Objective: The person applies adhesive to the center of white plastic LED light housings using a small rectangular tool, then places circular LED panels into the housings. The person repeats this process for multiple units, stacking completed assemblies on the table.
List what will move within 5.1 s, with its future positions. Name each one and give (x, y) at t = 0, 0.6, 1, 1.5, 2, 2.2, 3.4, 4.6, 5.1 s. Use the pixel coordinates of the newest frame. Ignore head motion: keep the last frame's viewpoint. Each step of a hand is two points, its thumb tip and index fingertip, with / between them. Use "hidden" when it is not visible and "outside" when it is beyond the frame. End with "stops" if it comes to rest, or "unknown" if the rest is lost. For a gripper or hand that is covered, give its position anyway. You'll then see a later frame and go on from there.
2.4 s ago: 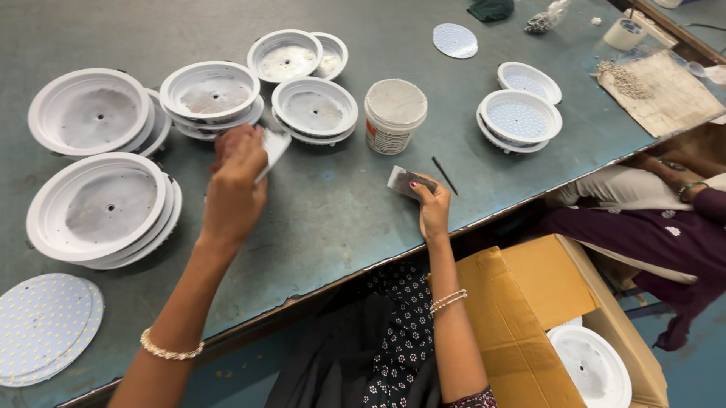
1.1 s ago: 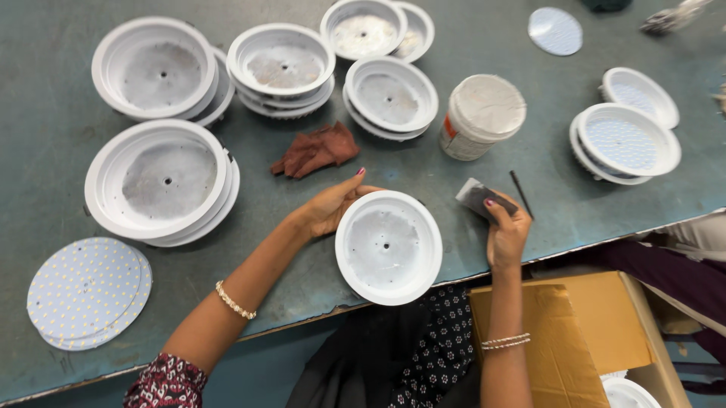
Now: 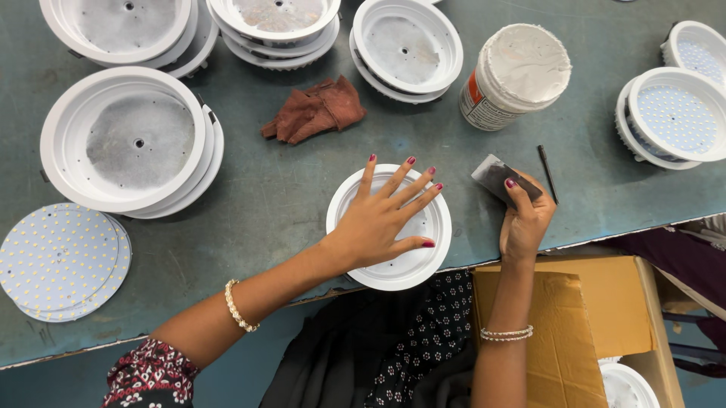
small rectangular metal scraper: (505, 181) (509, 184) (513, 184) (513, 183) (513, 182) (511, 183) (497, 175) (493, 175) (492, 172)
left hand: (430, 247)/(437, 189) (390, 173)/(381, 159) (358, 151)/(341, 161) (381, 190)/(402, 162) (408, 211)/(422, 178) (426, 305)/(456, 248) (397, 291)/(418, 271) (392, 282)/(411, 267) (390, 275)/(407, 264)
right hand: (511, 184)/(509, 172) (517, 185)/(514, 173) (520, 186)/(518, 175) (521, 186)/(519, 174) (520, 185)/(517, 173) (519, 186)/(516, 174) (503, 177)/(501, 166) (498, 176)/(495, 165) (496, 174)/(494, 162)

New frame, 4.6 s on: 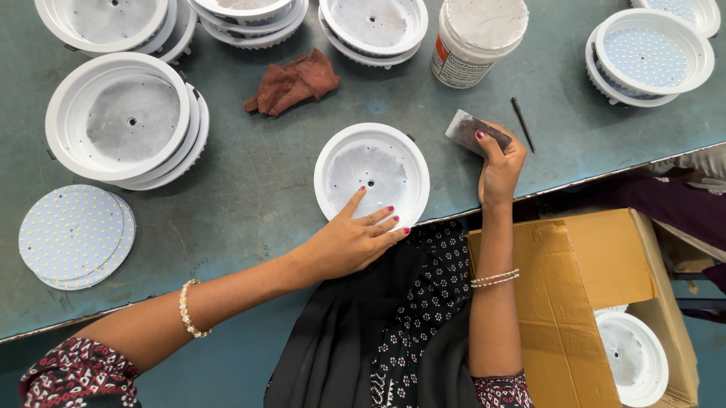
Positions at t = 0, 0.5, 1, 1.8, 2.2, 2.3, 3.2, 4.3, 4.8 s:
small rectangular metal scraper: (476, 135) (475, 133) (472, 132) (473, 129) (482, 132) (488, 130) (485, 123) (486, 118) (481, 117)
round white light housing: (372, 180) (372, 180) (372, 180) (360, 174) (360, 172) (356, 155) outside outside outside
left hand: (387, 246)/(404, 230) (385, 240)/(400, 228) (385, 235)/(403, 214) (336, 127)/(326, 113) (340, 136)/(336, 133) (329, 120)/(327, 120) outside outside outside
right hand: (481, 135)/(478, 125) (479, 133)/(477, 123) (476, 132)/(473, 122) (478, 129)/(476, 119) (489, 132)/(489, 121) (493, 133)/(493, 121) (490, 125)/(491, 113) (492, 119)/(491, 108) (486, 117)/(484, 107)

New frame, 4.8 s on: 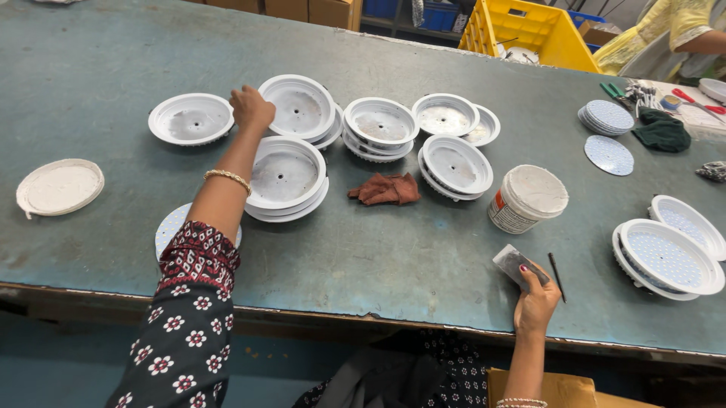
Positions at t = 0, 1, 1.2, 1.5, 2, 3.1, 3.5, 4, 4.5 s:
small rectangular metal scraper: (520, 267) (520, 271) (523, 275) (526, 277) (531, 282) (475, 294) (429, 299) (543, 256) (562, 211)
round white light housing: (381, 121) (410, 159) (415, 265) (414, 283) (416, 290) (420, 303) stops
left hand: (269, 95)/(246, 77) (383, 134)/(369, 145) (382, 243)/(365, 257) (376, 251)/(371, 268) (414, 234)/(397, 251) (419, 254)/(403, 257) (419, 260)/(404, 258) (420, 262)/(402, 254) (420, 262)/(403, 252)
right hand: (524, 269)/(524, 260) (527, 274)/(526, 265) (527, 278)/(527, 268) (531, 280)/(529, 270) (537, 284)/(535, 275) (484, 308)/(481, 290) (441, 321)/(427, 293) (542, 264)/(527, 246) (563, 221)/(552, 213)

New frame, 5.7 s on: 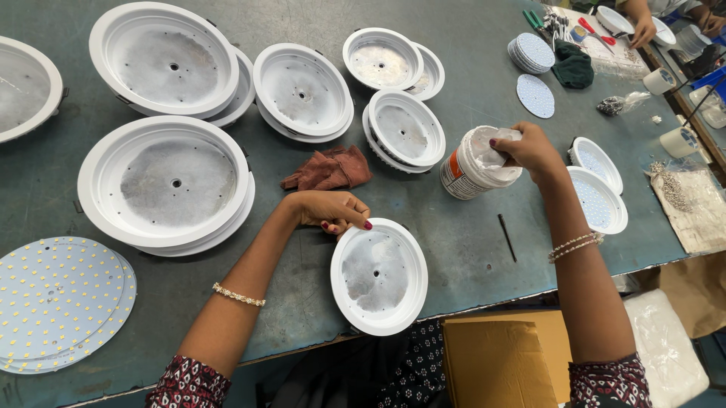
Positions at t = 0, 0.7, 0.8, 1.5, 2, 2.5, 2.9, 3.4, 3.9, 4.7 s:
small rectangular metal scraper: (506, 146) (516, 149) (487, 188) (393, 272) (433, 257) (419, 233) (384, 256) (409, 232) (367, 284) (404, 279)
round white light housing: (379, 277) (382, 273) (382, 273) (381, 272) (391, 268) (399, 268) (396, 266) (394, 266) stops
left hand: (369, 229)/(349, 223) (370, 226)/(352, 220) (371, 226)/(353, 221) (371, 224)/(359, 225) (385, 212)/(374, 222) (398, 208)/(387, 224) (394, 210)/(374, 218) (391, 211)/(377, 221) (387, 216)/(378, 226) (386, 221)/(374, 227)
right hand: (490, 140)/(499, 136) (521, 144)/(517, 139) (493, 186)/(489, 179) (397, 304)/(388, 279) (432, 248)/(433, 259) (411, 226)/(412, 238) (378, 263)/(374, 247) (402, 234)/(407, 237) (384, 296)/(359, 275) (415, 292)/(408, 275)

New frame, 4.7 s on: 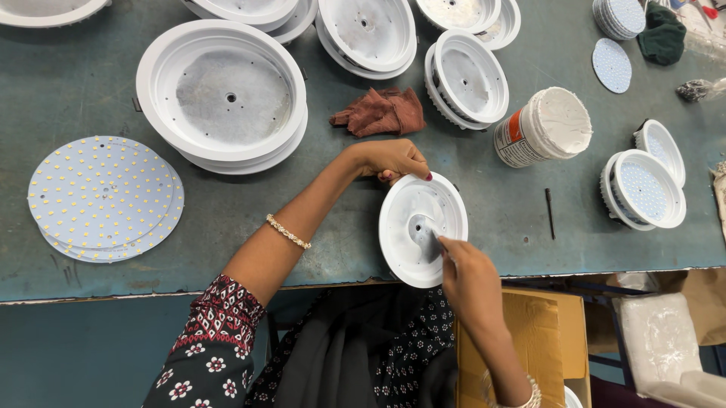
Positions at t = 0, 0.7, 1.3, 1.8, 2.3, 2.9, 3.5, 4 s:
small rectangular metal scraper: (437, 240) (452, 213) (419, 248) (447, 229) (440, 229) (419, 210) (447, 216) (448, 234)
round white light housing: (423, 229) (421, 228) (413, 228) (402, 227) (394, 225) (406, 226) (414, 230) (417, 231)
left hand: (427, 179)/(413, 184) (424, 178)/(410, 181) (418, 176)/(400, 180) (411, 176)/(390, 177) (405, 172)/(384, 175) (415, 174)/(392, 173) (421, 177)/(400, 178) (423, 178)/(401, 179)
right hand: (446, 254)/(441, 237) (444, 214)/(444, 202) (427, 261)/(420, 240) (437, 227)/(439, 213) (431, 225)/(434, 211) (423, 222)/(416, 202) (447, 224)/(440, 205) (445, 239)/(446, 226)

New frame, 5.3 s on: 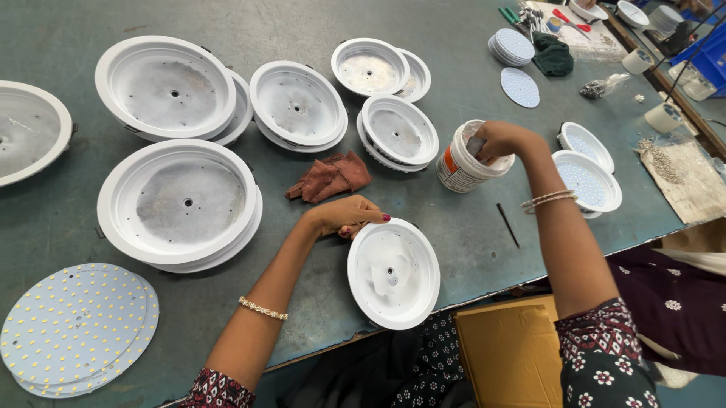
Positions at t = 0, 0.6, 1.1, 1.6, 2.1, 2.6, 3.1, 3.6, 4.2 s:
small rectangular metal scraper: (478, 144) (532, 124) (531, 182) (410, 265) (409, 240) (435, 264) (429, 285) (427, 292) (404, 278)
round white light housing: (394, 273) (395, 269) (397, 269) (398, 269) (401, 269) (404, 269) (405, 269) stops
left hand: (387, 217)/(370, 228) (389, 214)/(371, 223) (391, 215)/(377, 226) (391, 216)/(378, 227) (394, 215)/(381, 227) (395, 217)/(384, 229) stops
right hand: (480, 162)/(474, 149) (528, 127)/(521, 122) (531, 191)/(523, 183) (417, 283)/(408, 260) (423, 250)/(406, 236) (441, 270)/(426, 255) (435, 293)/(420, 279) (428, 301)/(413, 284) (402, 283)/(403, 273)

